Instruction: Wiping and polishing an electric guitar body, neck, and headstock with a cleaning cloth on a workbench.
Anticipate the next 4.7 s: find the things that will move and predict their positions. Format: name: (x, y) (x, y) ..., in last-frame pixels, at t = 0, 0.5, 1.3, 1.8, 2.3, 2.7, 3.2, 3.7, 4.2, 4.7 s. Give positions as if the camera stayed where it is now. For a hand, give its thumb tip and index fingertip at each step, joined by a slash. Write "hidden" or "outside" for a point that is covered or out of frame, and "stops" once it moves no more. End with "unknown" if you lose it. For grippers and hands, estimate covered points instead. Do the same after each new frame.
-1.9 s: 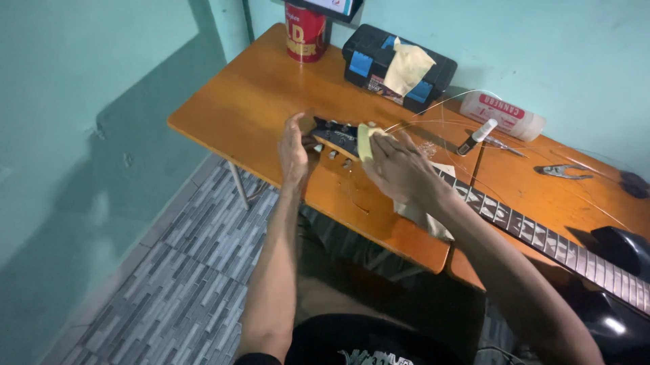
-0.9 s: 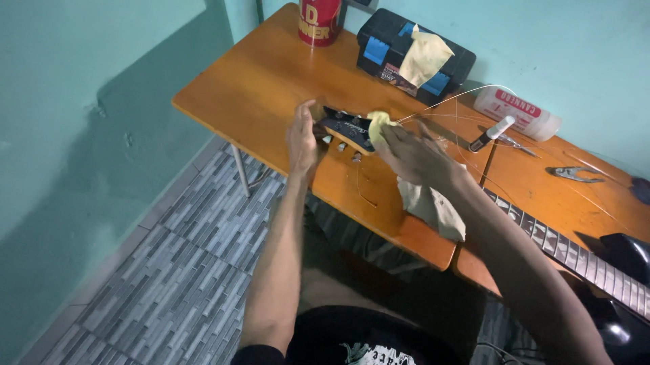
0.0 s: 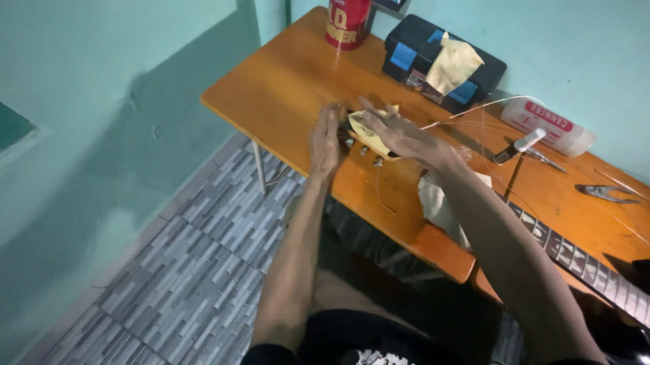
yellow polishing cloth: (370, 132) (374, 129) (362, 128) (373, 131) (399, 140) (352, 125) (403, 142) (361, 121) (389, 139) (405, 143)
left hand: (338, 113)/(344, 100) (325, 113)/(336, 104) stops
right hand: (359, 113)/(360, 105) (396, 150)/(374, 136) (401, 145)/(383, 129) (394, 133)/(383, 121) (419, 159)/(408, 142) (350, 122)/(347, 105) (408, 163)/(398, 150) (356, 116)/(353, 121) (392, 123)/(369, 138) (421, 173)/(414, 154)

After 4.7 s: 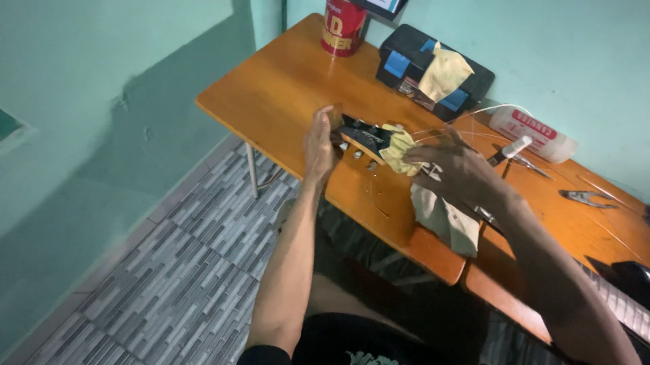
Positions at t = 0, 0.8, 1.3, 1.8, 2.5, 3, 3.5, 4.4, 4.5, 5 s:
yellow polishing cloth: (399, 149) (388, 147) (369, 144) (371, 142) (356, 129) (377, 143) (353, 129) (367, 147) (384, 153) (387, 139)
right hand: (415, 178)/(408, 160) (395, 176)/(392, 168) (359, 152)/(359, 152) (371, 154)/(363, 153) (347, 140)/(347, 142) (371, 159)/(370, 158) (353, 137)/(348, 138) (372, 157)/(369, 157) (389, 166)/(382, 164) (393, 158)/(390, 146)

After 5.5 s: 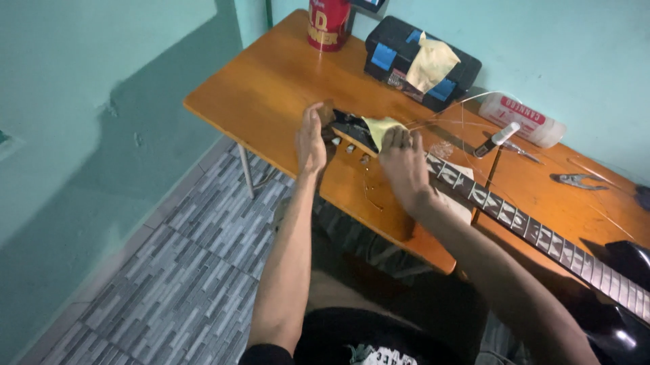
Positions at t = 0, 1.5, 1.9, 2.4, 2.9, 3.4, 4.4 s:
yellow polishing cloth: (384, 132) (389, 139) (393, 154) (399, 142) (401, 145) (398, 155) (394, 145)
right hand: (394, 152)/(393, 135) (403, 156)/(403, 147) (391, 164)/(391, 159) (376, 131)/(387, 139) (404, 136)/(405, 147) (394, 142)/(403, 147) (384, 135)/(411, 133)

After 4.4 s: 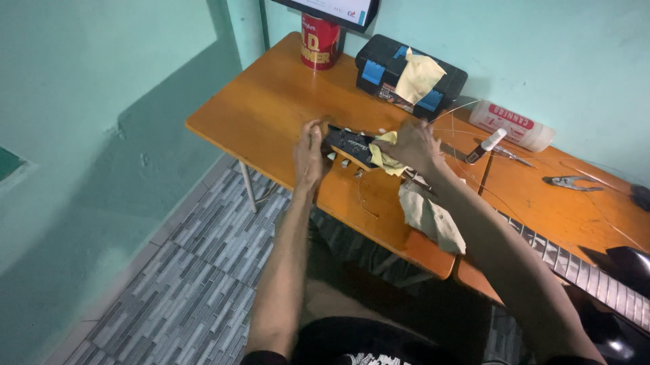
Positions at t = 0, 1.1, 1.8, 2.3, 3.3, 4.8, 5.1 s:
yellow polishing cloth: (386, 154) (382, 160) (391, 158) (386, 164) (390, 163) (341, 140) (350, 146)
right hand: (375, 145)/(402, 142) (375, 147)/(383, 149) (388, 145)/(400, 148) (371, 149)/(388, 151) (397, 176)/(395, 152) (342, 148)/(326, 137) (350, 150)/(347, 141)

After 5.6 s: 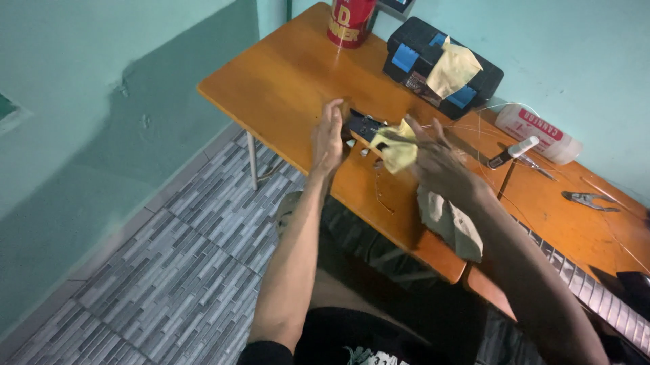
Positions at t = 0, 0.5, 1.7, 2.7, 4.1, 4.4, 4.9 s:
yellow polishing cloth: (396, 146) (379, 133) (350, 121) (362, 148) (401, 162) (396, 146) (415, 161)
left hand: (337, 112)/(345, 102) (331, 108)/(344, 98) (325, 109)/(344, 101) (322, 105)/(338, 95) (335, 106)/(341, 97) (337, 105)/(344, 99) (340, 106)/(346, 98)
right hand: (403, 164)/(395, 153) (385, 133)/(370, 122) (352, 128)/(350, 131) (366, 143)/(368, 143) (414, 176)/(416, 132) (399, 156)/(408, 152) (408, 137)/(425, 136)

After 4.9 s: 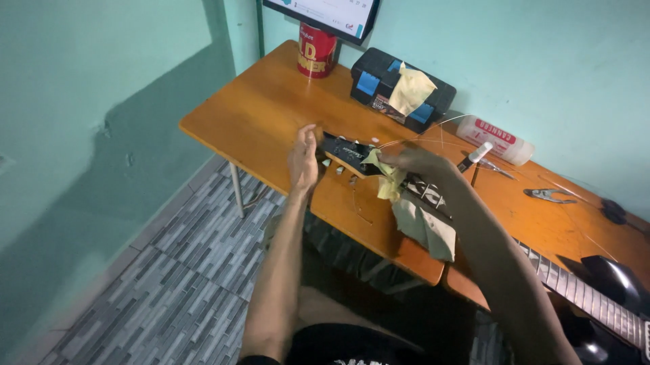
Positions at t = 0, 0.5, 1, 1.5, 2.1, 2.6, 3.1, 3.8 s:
yellow polishing cloth: (387, 174) (388, 167) (370, 155) (372, 156) (340, 154) (350, 161) (349, 158) (338, 156)
right hand: (377, 154)/(394, 151) (380, 150)/(393, 148) (353, 146)/(370, 149) (368, 163)/(366, 162) (333, 144)/(329, 139) (329, 139)/(333, 136) (347, 149)/(343, 135) (332, 132)/(328, 129)

